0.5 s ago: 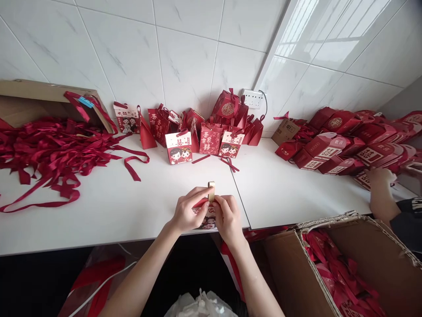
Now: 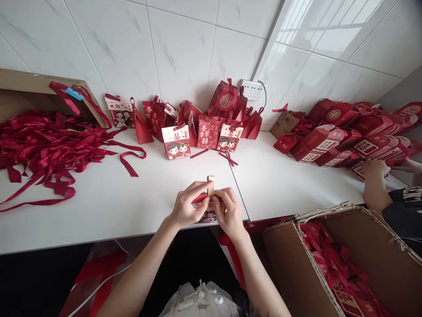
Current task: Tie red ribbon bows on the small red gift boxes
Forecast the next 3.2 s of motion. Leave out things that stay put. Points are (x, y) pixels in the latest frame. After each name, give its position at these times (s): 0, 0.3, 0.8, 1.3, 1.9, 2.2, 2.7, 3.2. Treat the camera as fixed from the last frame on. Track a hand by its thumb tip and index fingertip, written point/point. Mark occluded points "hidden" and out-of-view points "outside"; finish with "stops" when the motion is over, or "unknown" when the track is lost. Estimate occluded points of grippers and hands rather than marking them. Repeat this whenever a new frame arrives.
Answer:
red triangular gift box with cartoon couple and gold loop: (207, 210) (207, 209) (207, 210) (206, 210) (222, 200) (232, 199) (238, 207) (282, 233)
left hand: (206, 197)/(215, 182) (206, 195)/(216, 182) (207, 197)/(202, 184) (209, 198)/(206, 200) (208, 220)/(200, 191) (226, 230)/(213, 193) (231, 242)/(216, 195) (271, 209)/(259, 204)
right hand: (216, 198)/(210, 196) (215, 197)/(210, 196) (215, 197)/(210, 197) (215, 199)/(211, 197) (255, 193)/(252, 192) (261, 196)/(254, 188) (264, 211)/(262, 205) (320, 252)/(306, 239)

